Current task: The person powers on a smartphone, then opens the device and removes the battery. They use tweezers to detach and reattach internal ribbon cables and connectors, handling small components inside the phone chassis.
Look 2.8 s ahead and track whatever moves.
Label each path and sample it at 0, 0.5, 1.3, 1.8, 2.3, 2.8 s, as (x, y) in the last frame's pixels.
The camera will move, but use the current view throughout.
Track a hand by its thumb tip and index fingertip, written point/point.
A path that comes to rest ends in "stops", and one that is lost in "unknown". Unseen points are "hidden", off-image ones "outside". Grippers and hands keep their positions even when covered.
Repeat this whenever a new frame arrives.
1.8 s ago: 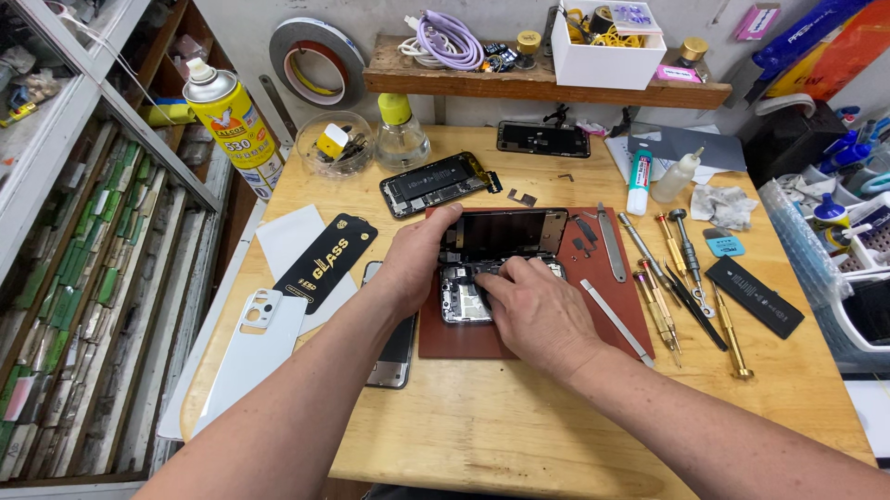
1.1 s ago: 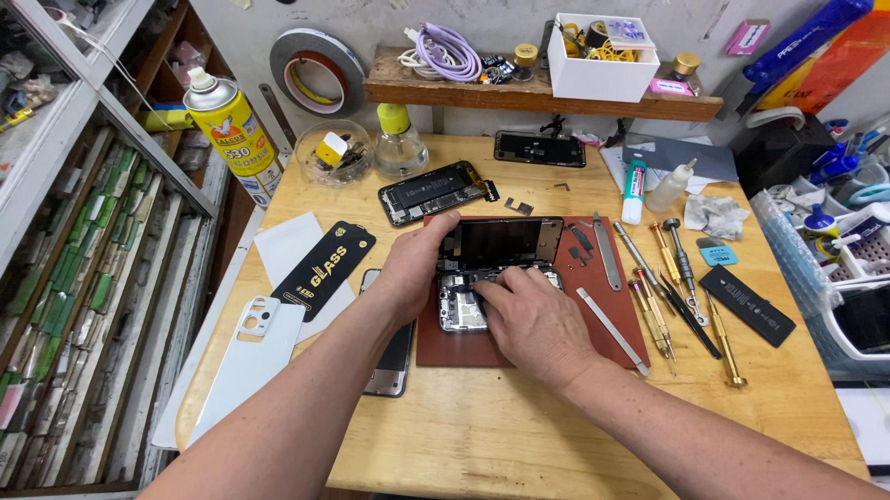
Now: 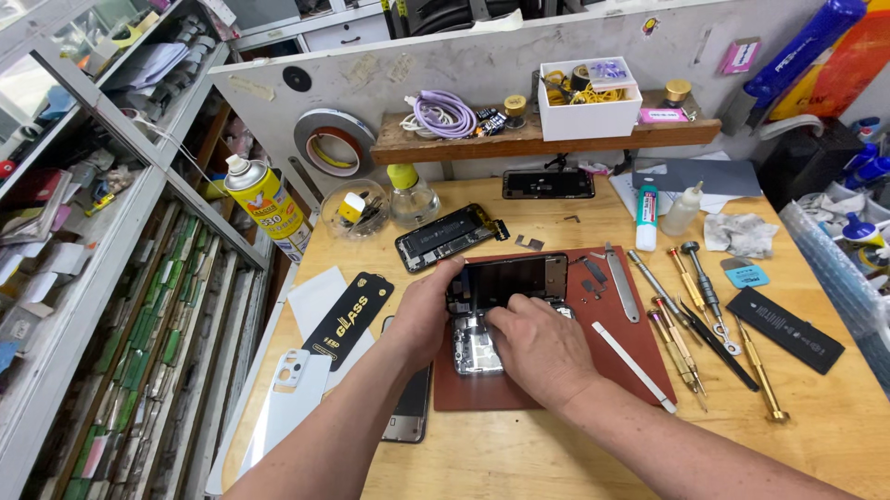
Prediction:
right hand: (498, 334)/(495, 324) (499, 338)/(494, 320) (544, 330)/(542, 321) (501, 329)/(497, 322) (496, 348)/(493, 340) (503, 326)/(503, 318)

